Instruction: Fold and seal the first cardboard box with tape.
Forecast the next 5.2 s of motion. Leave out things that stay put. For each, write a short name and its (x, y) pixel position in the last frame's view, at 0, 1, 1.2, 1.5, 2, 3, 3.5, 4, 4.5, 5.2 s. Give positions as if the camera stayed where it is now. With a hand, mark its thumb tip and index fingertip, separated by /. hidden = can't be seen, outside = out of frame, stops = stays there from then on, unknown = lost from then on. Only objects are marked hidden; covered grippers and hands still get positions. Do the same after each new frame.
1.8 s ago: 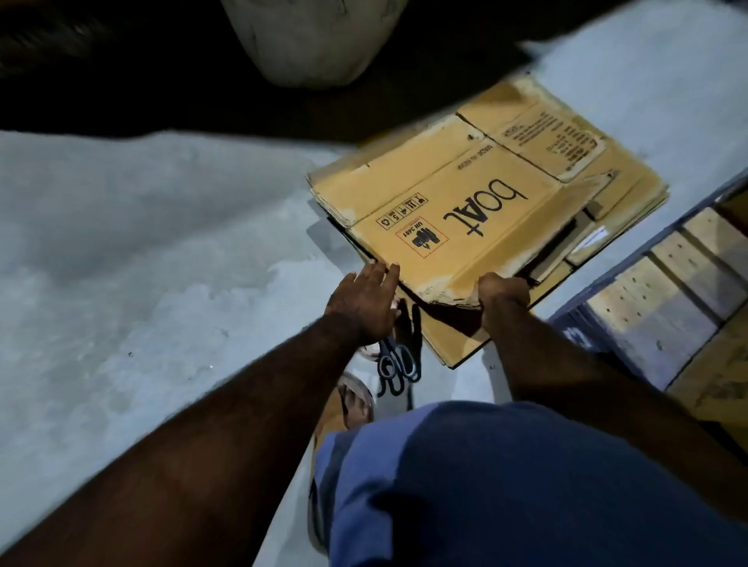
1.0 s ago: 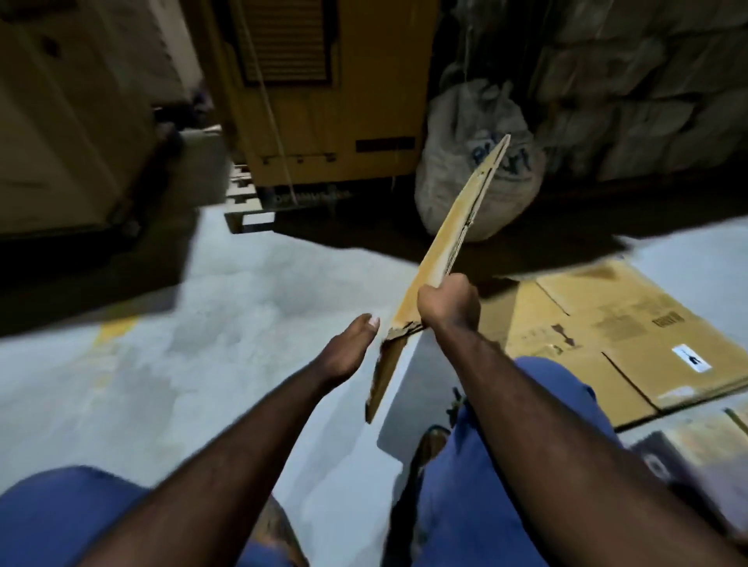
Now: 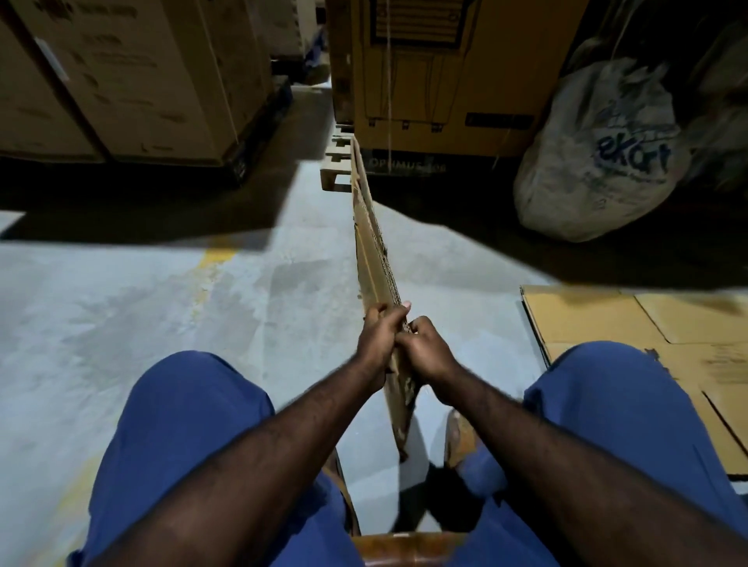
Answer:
brown boAt cardboard box: (380, 286) (398, 292) (390, 291) (384, 303) (372, 312) (378, 330) (380, 333) (379, 328) (365, 331) (386, 331)
left hand: (410, 304)/(399, 309) (382, 322)/(387, 316) (393, 324)/(391, 326) (454, 356)/(430, 356) (442, 317)/(434, 331) (361, 334)/(340, 340) (352, 288)/(341, 271) (383, 339)/(376, 306) (501, 332)/(496, 301) (534, 418)/(526, 410)
right hand: (392, 333)/(402, 339) (450, 310)/(452, 306) (472, 297)/(477, 295) (496, 287)/(496, 283) (497, 300)/(499, 293) (421, 350)/(434, 348) (468, 316)/(459, 292) (440, 331)/(442, 305) (516, 293)/(515, 264) (538, 401)/(540, 399)

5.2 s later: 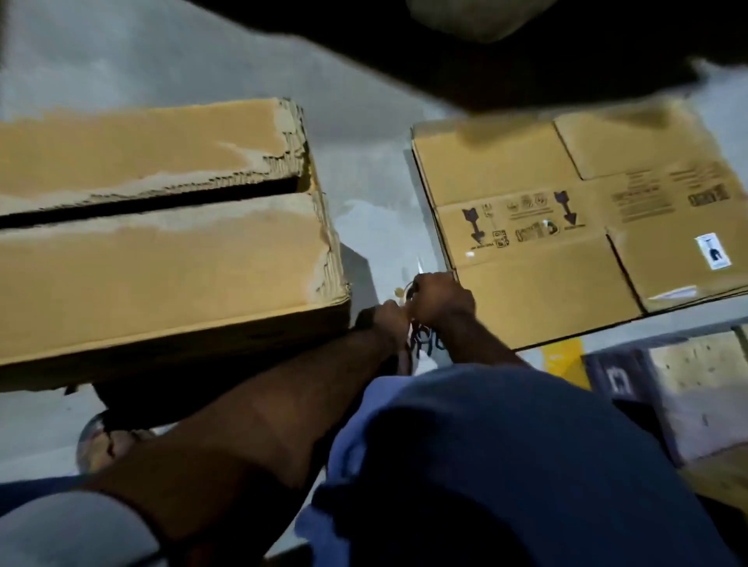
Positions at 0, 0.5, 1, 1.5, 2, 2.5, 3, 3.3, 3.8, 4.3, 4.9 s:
roll of brown packing tape: (404, 313) (419, 293) (457, 244) (209, 212) outside outside outside outside outside outside outside
blue-handled scissors: (420, 318) (427, 294) (489, 224) (185, 36) outside outside stops
left hand: (407, 322)/(402, 309) (409, 308)/(406, 302) (450, 272)/(449, 270) (184, 218)/(214, 175) outside outside outside outside outside outside outside
right hand: (409, 305)/(414, 298) (421, 311)/(421, 308) (470, 258)/(479, 245) (312, 119)/(314, 132) (98, 335)/(66, 313) (73, 249)/(36, 206) (103, 238)/(85, 205) (137, 245)/(123, 215) (12, 285)/outside (240, 198)/(293, 143) (195, 219)/(189, 119)

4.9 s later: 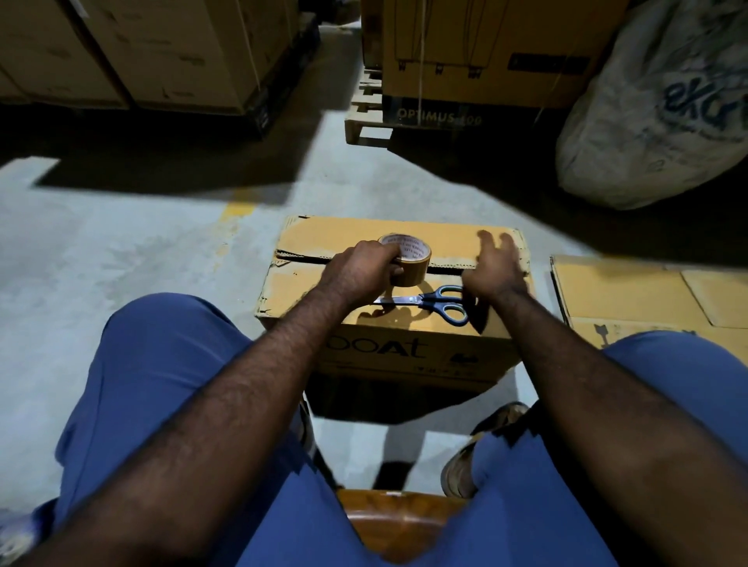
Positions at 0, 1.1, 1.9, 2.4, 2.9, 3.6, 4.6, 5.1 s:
roll of brown packing tape: (406, 258) (389, 253) (345, 239) (350, 244) (350, 252) (351, 255) (362, 254) (365, 253)
left hand: (397, 264)/(395, 252) (354, 234)/(356, 238) (260, 226)/(262, 234) (264, 236)/(265, 244) (263, 245)/(265, 249) (260, 243)/(250, 236) (347, 289)/(344, 254) (350, 288)/(340, 253)
right hand: (467, 279)/(479, 234) (402, 276)/(409, 244) (361, 244)/(358, 221) (345, 252)/(337, 211) (355, 279)/(342, 239) (361, 280)/(346, 219) (376, 273)/(386, 245) (376, 265)/(386, 235)

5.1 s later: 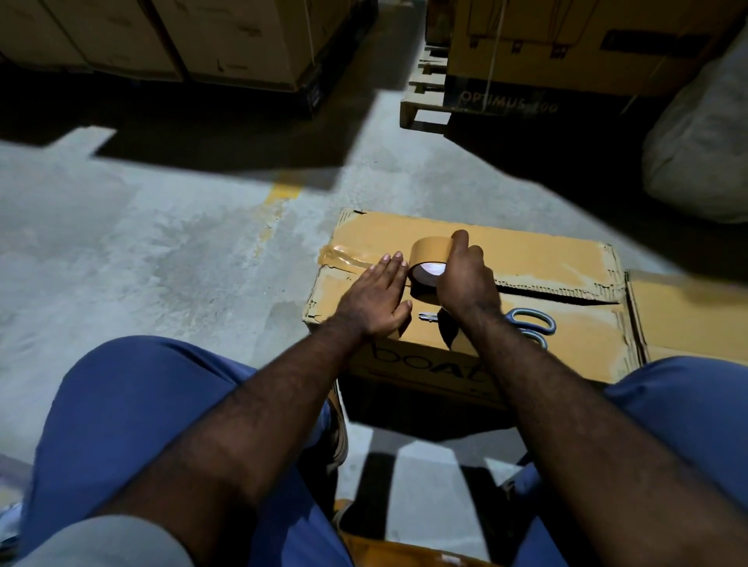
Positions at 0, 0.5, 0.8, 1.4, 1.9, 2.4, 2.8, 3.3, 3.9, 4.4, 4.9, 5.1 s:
roll of brown packing tape: (430, 262) (466, 267) (458, 264) (499, 273) (496, 270) (510, 274) (533, 275) (550, 278) (554, 281) (588, 282) (608, 285) (609, 288)
left hand: (408, 299)/(399, 258) (427, 300)/(417, 258) (444, 301)/(438, 263) (442, 303)/(435, 261) (476, 301)/(459, 259) (476, 306)/(459, 264) (505, 306)/(484, 263) (516, 309)/(490, 267) (544, 315)/(515, 271) (574, 321)/(547, 275) (586, 322)/(560, 273) (594, 323)/(563, 277)
right hand: (442, 277)/(457, 242) (476, 281)/(500, 250) (477, 287)/(488, 249) (516, 290)/(537, 257) (524, 288)/(532, 259) (530, 288)/(542, 245) (553, 299)/(561, 266) (574, 294)/(591, 252) (575, 301)/(585, 293) (614, 300)/(625, 287) (633, 304)/(636, 298) (638, 306)/(644, 302)

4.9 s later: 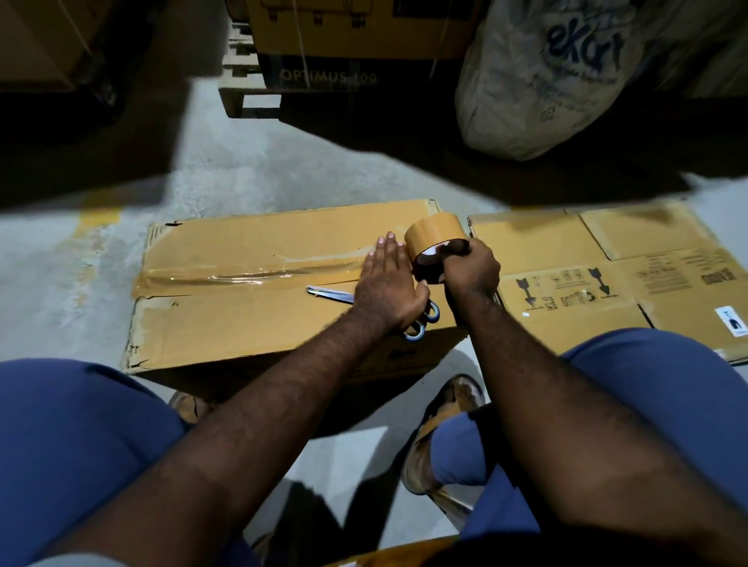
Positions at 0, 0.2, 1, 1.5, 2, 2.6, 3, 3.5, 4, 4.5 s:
roll of brown packing tape: (436, 240) (438, 241) (459, 236) (477, 238) (481, 255) (478, 254) (482, 261) stops
blue-handled scissors: (380, 306) (380, 306) (380, 306) (380, 306) (380, 306) (380, 306) (395, 310) (415, 315) (439, 309) (544, 293)
left hand: (424, 279)/(393, 240) (431, 278)/(398, 242) (453, 281)/(422, 236) (459, 284)/(439, 237) (458, 285)/(440, 242) (443, 270)/(419, 237) (379, 274)/(350, 244) (381, 283)/(366, 252) (404, 289)/(402, 293) (472, 292)/(485, 275)
right hand: (456, 252)/(458, 245) (461, 252)/(465, 247) (460, 261)/(463, 251) (476, 263)/(477, 249) (467, 274)/(473, 274) (493, 262)/(522, 253) (379, 268)/(395, 249) (406, 313)/(406, 292) (411, 300)/(423, 318) (487, 297)/(473, 279)

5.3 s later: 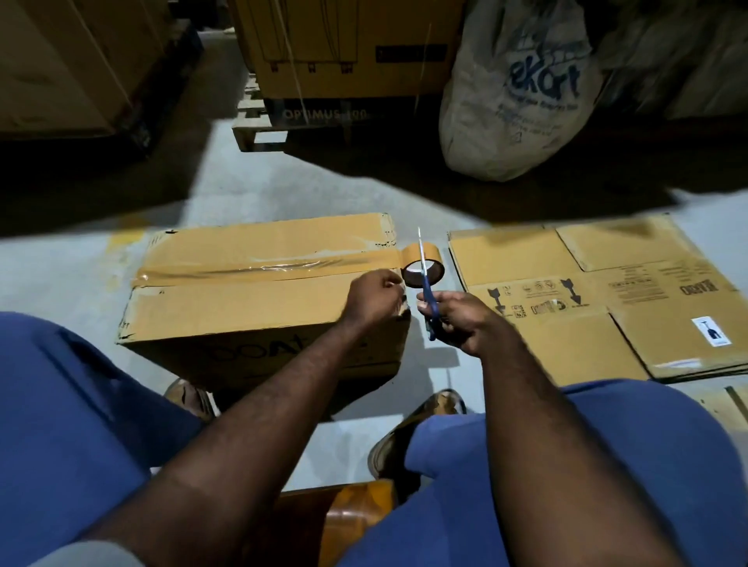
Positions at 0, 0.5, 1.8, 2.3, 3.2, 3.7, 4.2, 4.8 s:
roll of brown packing tape: (422, 265) (422, 265) (442, 266) (437, 271) (458, 209) (328, 194) (326, 224) (344, 232)
blue-handled scissors: (429, 295) (430, 290) (423, 287) (420, 280) (430, 300) (347, 263) (340, 280) (340, 280)
left hand: (397, 288)/(400, 281) (424, 233)/(421, 232) (434, 262)/(438, 260) (432, 265)/(436, 264) (449, 215)/(449, 212) (324, 202)/(319, 196) (325, 231)/(323, 227) (338, 240)/(336, 235)
right hand: (417, 307)/(414, 305) (433, 305)/(418, 320) (414, 309)/(417, 322) (409, 296)/(411, 310) (417, 306)/(418, 316) (354, 277)/(360, 273) (362, 270)/(368, 268) (390, 252)/(410, 237)

